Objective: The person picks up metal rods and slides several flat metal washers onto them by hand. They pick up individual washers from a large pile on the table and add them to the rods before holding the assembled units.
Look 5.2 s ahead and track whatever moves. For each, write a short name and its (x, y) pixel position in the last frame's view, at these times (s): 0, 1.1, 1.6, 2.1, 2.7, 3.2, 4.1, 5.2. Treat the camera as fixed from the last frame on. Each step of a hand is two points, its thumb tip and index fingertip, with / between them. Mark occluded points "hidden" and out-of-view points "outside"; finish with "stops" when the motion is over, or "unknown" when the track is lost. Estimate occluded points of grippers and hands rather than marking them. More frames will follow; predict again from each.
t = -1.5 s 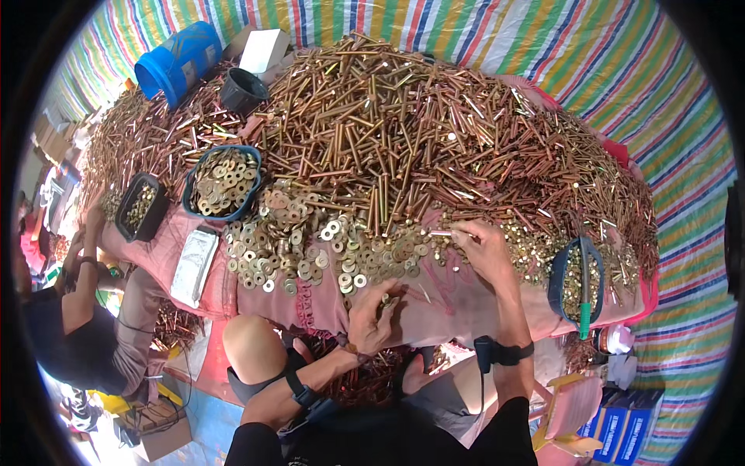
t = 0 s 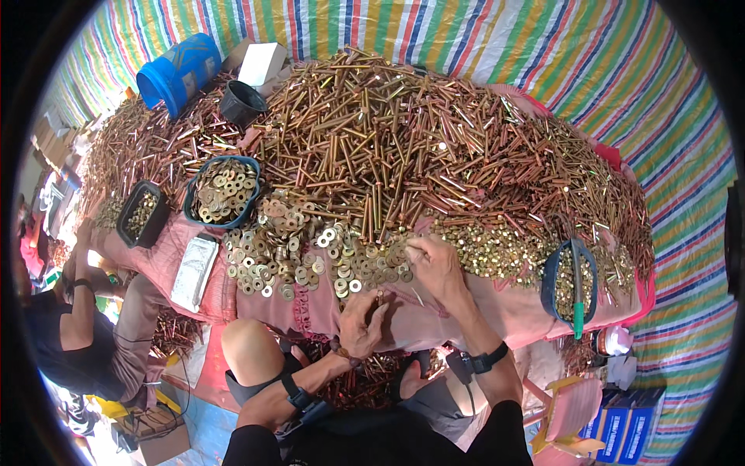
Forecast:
single metal rod assembly: (382, 297) (379, 298) (382, 298) (382, 302) (383, 303) (410, 340) hidden hidden
left hand: (383, 307)/(380, 290) (384, 305)/(380, 288) (382, 308)/(381, 295) (383, 309)/(380, 303) (381, 312)/(379, 304) (403, 343)/(402, 331) (419, 351)/(419, 345) (412, 352)/(414, 347)
right hand: (407, 252)/(409, 245) (385, 295)/(378, 286) (381, 303)/(380, 289) (372, 307)/(384, 293) (370, 313)/(384, 299) (421, 228)/(425, 238) (397, 210)/(428, 200) (407, 214)/(413, 207)

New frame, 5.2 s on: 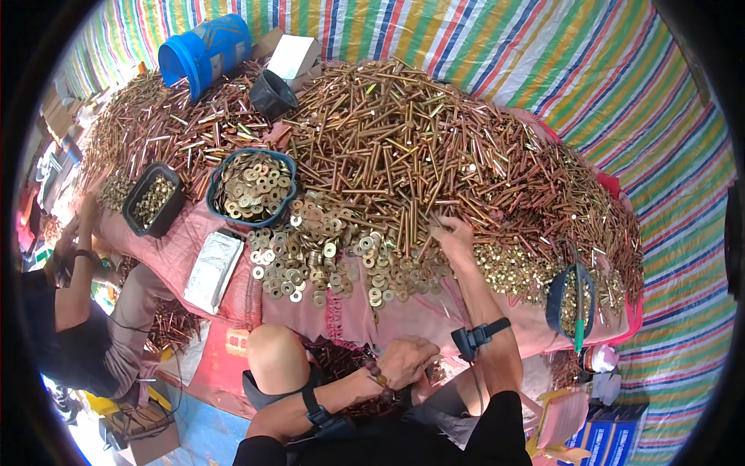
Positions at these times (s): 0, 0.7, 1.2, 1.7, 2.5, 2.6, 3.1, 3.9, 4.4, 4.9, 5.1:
bundle of brass-coloured threaded rods: (440, 225) (399, 297) (373, 285) (389, 305) (378, 295) (379, 298) (380, 295) (380, 295) (382, 295) (382, 298) (390, 304)
left hand: (435, 360)/(437, 355) (397, 284)/(412, 286) (379, 271)/(391, 273) (404, 304)/(407, 298) (389, 285)/(386, 282) (391, 288)/(389, 287) (392, 289)/(390, 289) (392, 288)/(392, 287) (394, 286)/(393, 280) (398, 293)/(392, 285) (409, 304)/(402, 294)
right hand: (432, 228)/(437, 221) (398, 316)/(401, 293) (419, 302)/(421, 293) (415, 253)/(423, 259) (418, 255)/(418, 253) (418, 243)/(422, 241) (410, 244)/(421, 238) (408, 247)/(419, 233) (410, 276)/(409, 268) (436, 241)/(426, 228) (432, 234)/(419, 223)

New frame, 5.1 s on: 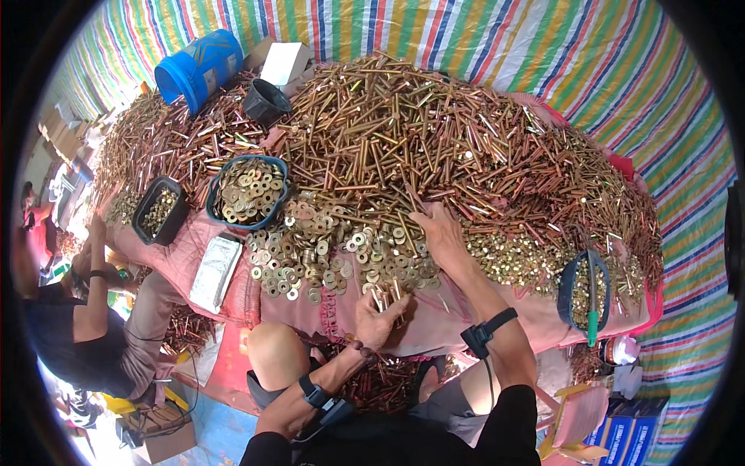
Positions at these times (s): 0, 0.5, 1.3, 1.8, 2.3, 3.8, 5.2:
bundle of brass-coloured threaded rods: (387, 299) (383, 301) (383, 292) (387, 300) (390, 302) (397, 305) (392, 314)
left hand: (406, 299)/(399, 289) (404, 298)/(399, 295) (401, 293)/(388, 282) (405, 298)/(400, 293) (406, 298)/(400, 295) (412, 306)/(407, 298) (409, 317)/(405, 309)
right hand: (430, 227)/(416, 216) (404, 228)/(411, 225) (401, 275)/(395, 279) (445, 207)/(446, 199) (452, 216)/(450, 211) (437, 256)/(438, 244) (441, 257)/(442, 254)

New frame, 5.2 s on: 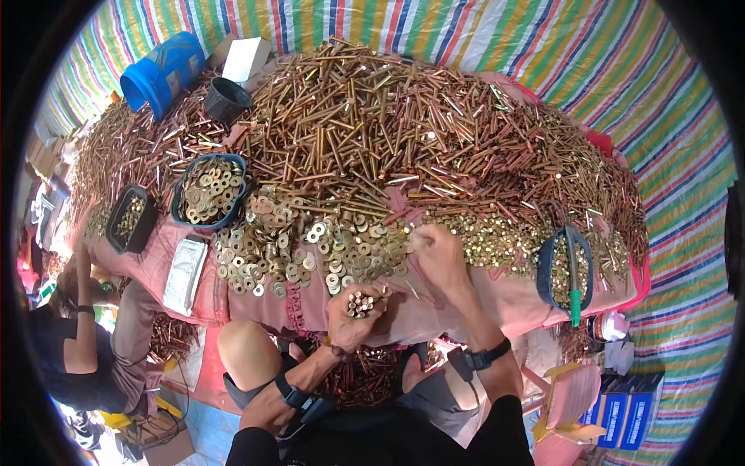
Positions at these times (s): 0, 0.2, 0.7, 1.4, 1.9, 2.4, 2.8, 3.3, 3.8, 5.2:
copper-coloured metal sleeve: hidden hidden (411, 210) (400, 279) (378, 294) (380, 292) hidden hidden hidden hidden
right hand: (409, 242)/(411, 239) (418, 218)/(413, 203) (427, 219)/(427, 213) (390, 285)/(400, 272) (379, 298)/(375, 284) (382, 297)/(381, 287) (390, 281)/(385, 271) (397, 245)/(397, 236) (402, 265)/(395, 251) (414, 273)/(412, 263)

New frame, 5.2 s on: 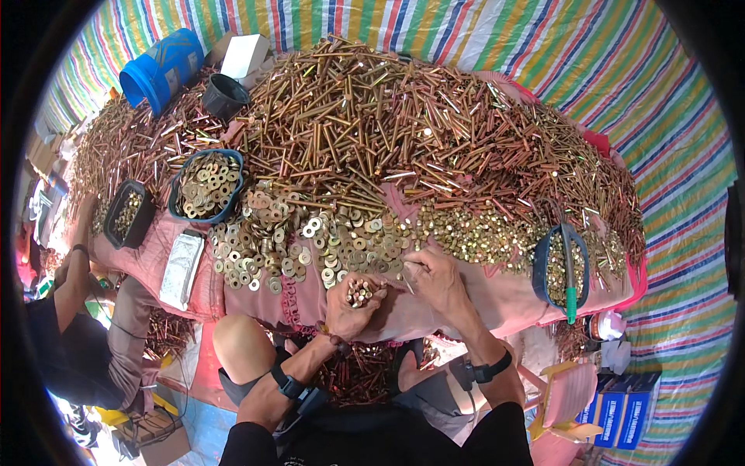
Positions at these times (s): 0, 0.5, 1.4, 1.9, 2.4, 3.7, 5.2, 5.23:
right hand: (407, 269)/(406, 259) (400, 283)/(396, 272) (393, 283)/(387, 271) (390, 284)/(384, 282) (384, 285)/(386, 270) (380, 292)/(389, 280) (388, 288)/(392, 282) (388, 287)/(392, 281)

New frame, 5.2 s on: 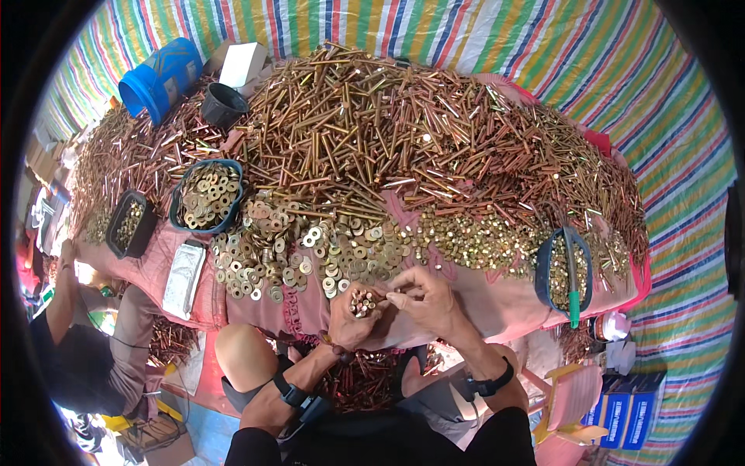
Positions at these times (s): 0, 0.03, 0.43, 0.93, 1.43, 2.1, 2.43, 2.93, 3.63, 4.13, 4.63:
single metal rod assembly: (390, 294) (390, 294) (400, 333) hidden hidden hidden hidden hidden hidden hidden hidden
handful of copper-coloured sleeves: hidden hidden hidden hidden hidden hidden hidden (459, 184) (404, 200) (378, 200) (378, 200)
right hand: (391, 296)/(395, 289) (391, 295)/(395, 289) (396, 309)/(396, 310) (399, 265)/(402, 252) (402, 287)/(404, 297) (397, 292)/(401, 299) (440, 247)/(445, 244) (441, 193)/(460, 174) (407, 215)/(409, 197) (420, 224)/(423, 200) (432, 210)/(448, 200)

